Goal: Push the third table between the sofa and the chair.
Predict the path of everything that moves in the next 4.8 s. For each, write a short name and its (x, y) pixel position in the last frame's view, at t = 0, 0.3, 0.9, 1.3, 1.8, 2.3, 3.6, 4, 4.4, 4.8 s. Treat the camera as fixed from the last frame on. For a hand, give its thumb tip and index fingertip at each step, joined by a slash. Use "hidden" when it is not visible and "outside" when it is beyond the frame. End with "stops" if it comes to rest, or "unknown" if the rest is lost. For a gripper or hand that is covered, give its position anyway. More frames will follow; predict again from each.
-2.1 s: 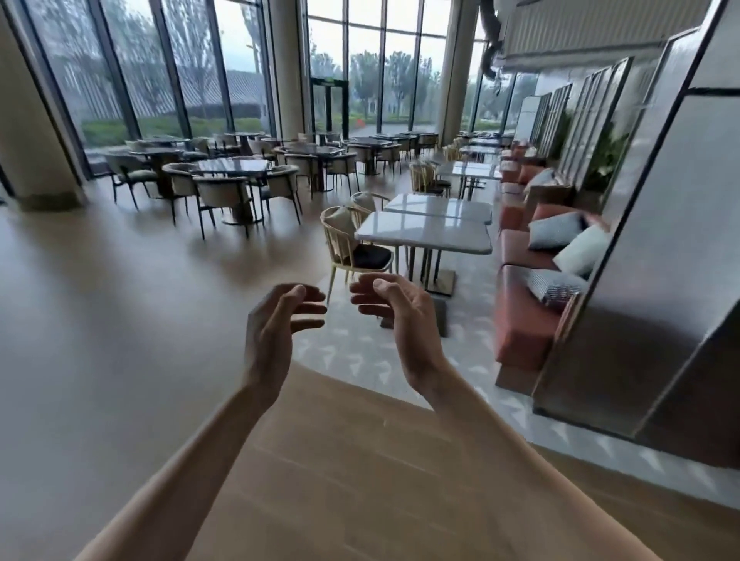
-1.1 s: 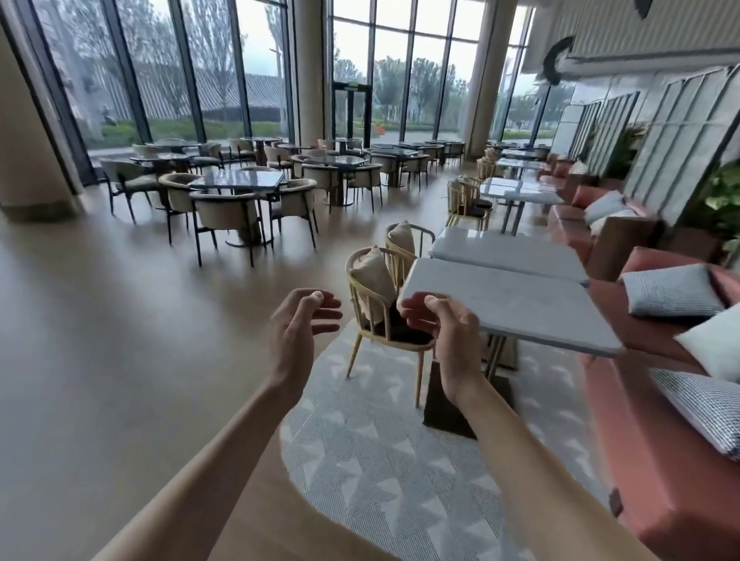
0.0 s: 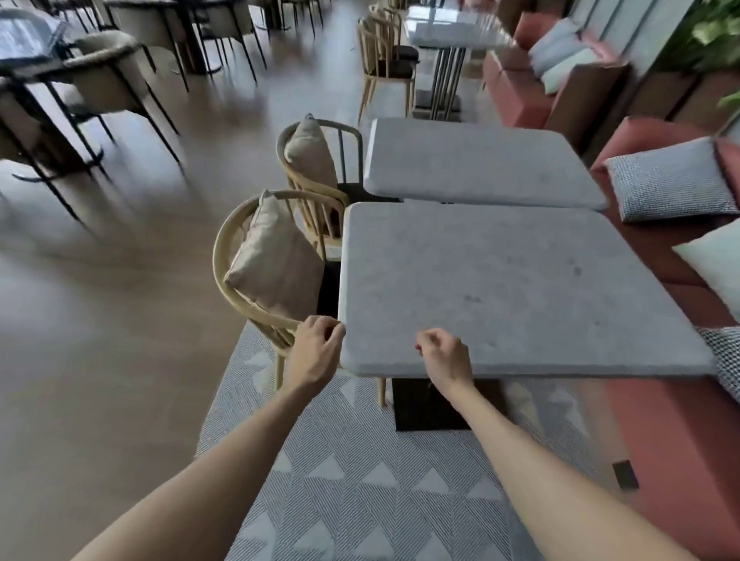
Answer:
gray stone-top table: (506, 281) (506, 281) (478, 284) (482, 286) (481, 282) (481, 273) (471, 285) stops
left hand: (341, 324)/(346, 330) (371, 335)/(366, 321) (381, 342)/(372, 330) (376, 340)/(370, 328) (372, 331)/(368, 319) (368, 317)/(365, 305) (616, 205)/(611, 206) outside (713, 168)/(714, 172) (642, 170)/(637, 173)
right hand: (417, 335)/(412, 345) (401, 346)/(407, 337) (396, 348)/(407, 338) (395, 344)/(406, 337) (391, 336)/(403, 329) (385, 323)/(396, 319) (726, 244)/(711, 253) outside outside (662, 157)/(657, 157)

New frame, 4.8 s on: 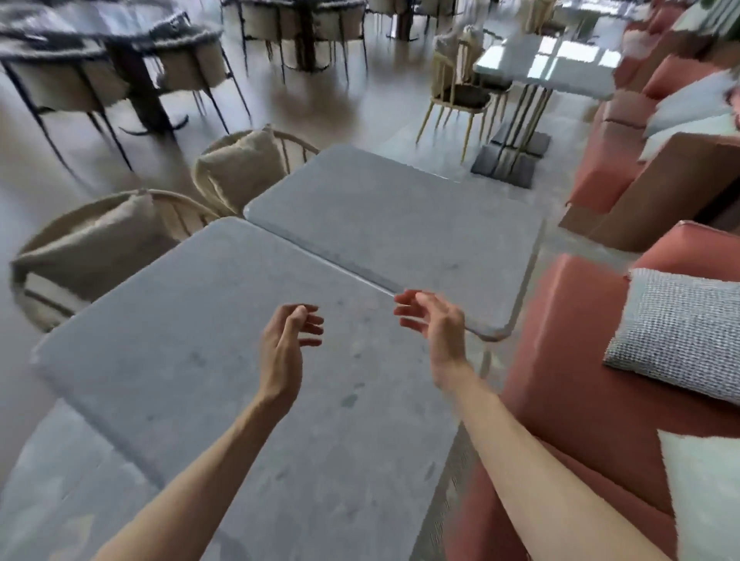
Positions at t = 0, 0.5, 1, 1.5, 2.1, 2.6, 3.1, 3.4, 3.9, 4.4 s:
gray stone-top table: (272, 364) (272, 364) (272, 364) (267, 367) (265, 371) (268, 372) (270, 374) (272, 375) (274, 376) (304, 295)
left hand: (304, 311)/(319, 312) (268, 449)/(280, 446) outside (396, 522)/(404, 504) (400, 514)/(410, 502) (407, 517)/(412, 506) (411, 521)/(421, 506) (414, 523)/(423, 507) (410, 545)/(417, 517) (374, 497)/(371, 514)
right hand: (421, 302)/(404, 299) (384, 371)/(374, 379) (449, 419)/(452, 432) (464, 371)/(459, 385) (465, 373)/(464, 385) (469, 377)/(467, 388) (473, 377)/(464, 389) stops

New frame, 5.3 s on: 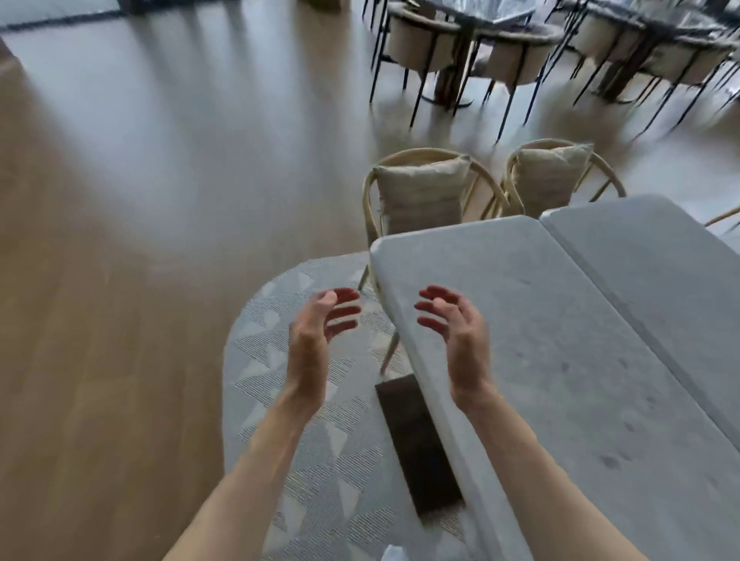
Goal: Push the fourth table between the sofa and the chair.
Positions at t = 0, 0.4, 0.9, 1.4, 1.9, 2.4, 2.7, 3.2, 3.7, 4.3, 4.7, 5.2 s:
left hand: (336, 297)/(358, 296) (194, 135)/(221, 137) outside outside outside outside outside outside outside outside outside outside
right hand: (438, 303)/(425, 293) (372, 156)/(355, 148) (348, 15)/(337, 4) outside outside outside outside outside outside outside outside outside

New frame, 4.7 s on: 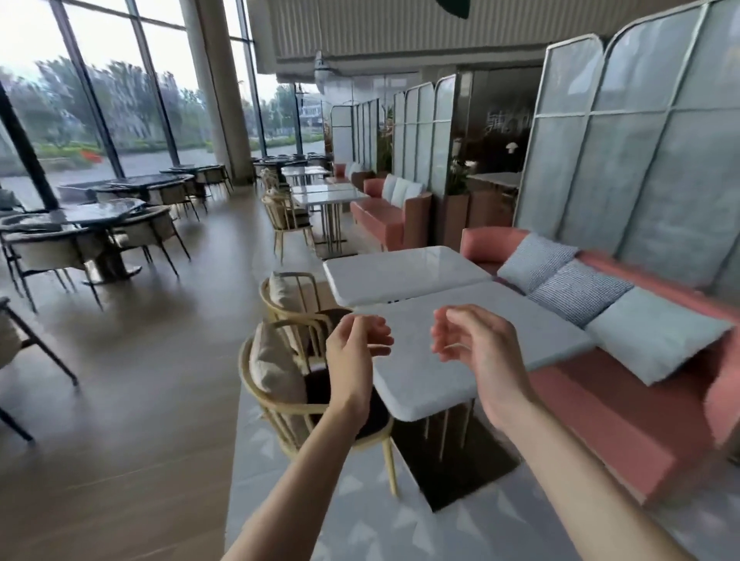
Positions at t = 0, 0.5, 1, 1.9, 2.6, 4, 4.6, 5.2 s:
gray stone-top table: (465, 338) (465, 338) (465, 338) (455, 336) (447, 334) stops
left hand: (366, 329)/(382, 332) (429, 307)/(437, 309) (415, 368)/(403, 366) (414, 384)/(405, 385) (394, 376)/(387, 376) (402, 370)/(388, 369) (399, 370)/(386, 369) (491, 327)/(472, 329)
right hand: (446, 314)/(430, 321) (464, 287)/(461, 292) (454, 365)/(449, 361) (451, 374)/(449, 368) (433, 374)/(433, 364) (461, 368)/(456, 358) (461, 370)/(456, 360) (517, 332)/(512, 331)

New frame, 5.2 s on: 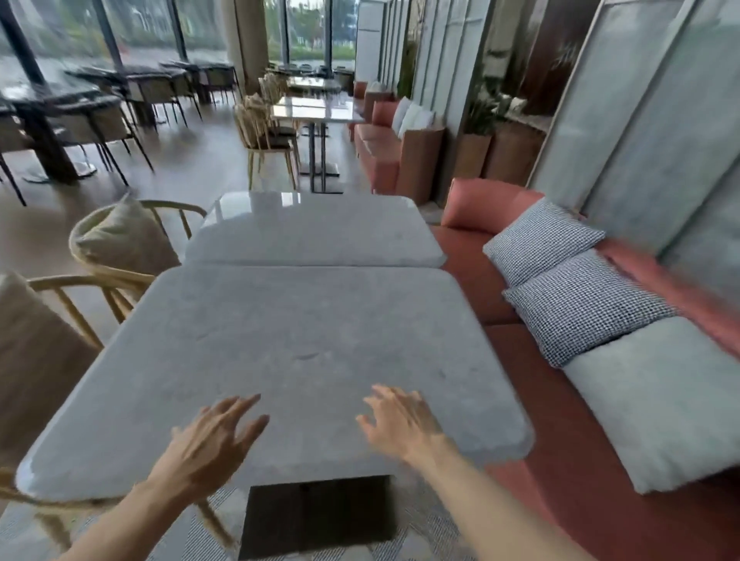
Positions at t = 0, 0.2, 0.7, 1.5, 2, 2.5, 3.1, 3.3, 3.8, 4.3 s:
gray stone-top table: (295, 353) (295, 353) (295, 353) (318, 365) (342, 364) (375, 328) stops
left hand: (270, 412)/(264, 389) (362, 391)/(352, 369) (432, 422)/(411, 403) (424, 415)/(412, 399) (430, 410)/(415, 393) (430, 394)/(414, 389) (438, 244)/(427, 248) (441, 196)/(421, 208) (375, 259)/(372, 264) (382, 317)/(387, 321)
right hand: (363, 414)/(371, 398) (436, 408)/(441, 400) (470, 420)/(472, 399) (475, 420)/(478, 408) (477, 412)/(477, 400) (481, 408)/(480, 392) (456, 259)/(447, 256) (451, 208)/(441, 209) (414, 232)/(409, 234) (396, 275)/(394, 278)

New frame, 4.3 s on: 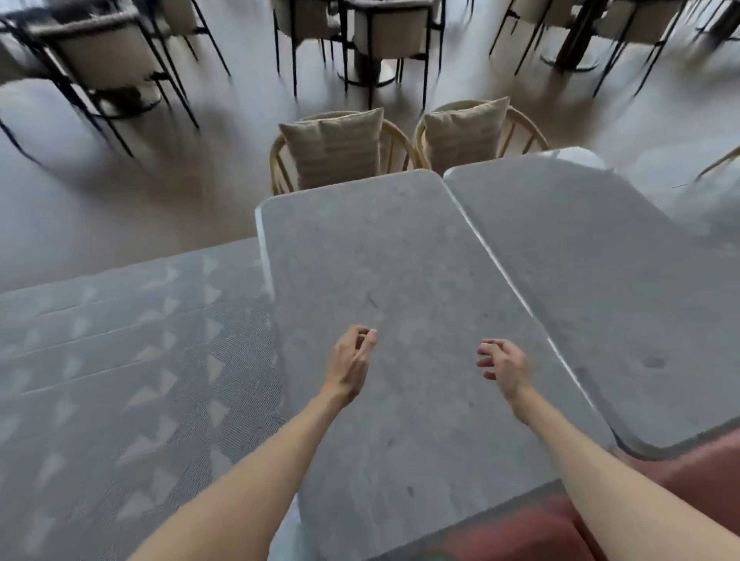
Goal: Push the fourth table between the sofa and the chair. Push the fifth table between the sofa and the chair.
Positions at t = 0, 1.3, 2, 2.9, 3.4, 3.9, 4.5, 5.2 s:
gray stone-top table: (405, 330) (390, 320) (390, 323) (392, 329) (393, 328) (395, 325) (402, 324) (402, 324)
left hand: (371, 331)/(374, 340) (435, 505)/(458, 513) (424, 516)/(433, 502) (419, 529)/(430, 525) (418, 531)/(433, 514) (364, 440)/(351, 450) (342, 362)/(350, 363) outside/(40, 228)
right hand: (485, 348)/(478, 346) (561, 456)/(540, 465) (563, 468)/(547, 473) (577, 473)/(550, 475) (580, 464)/(547, 472) (593, 466)/(598, 471) (433, 351)/(428, 345) (26, 238)/(47, 235)

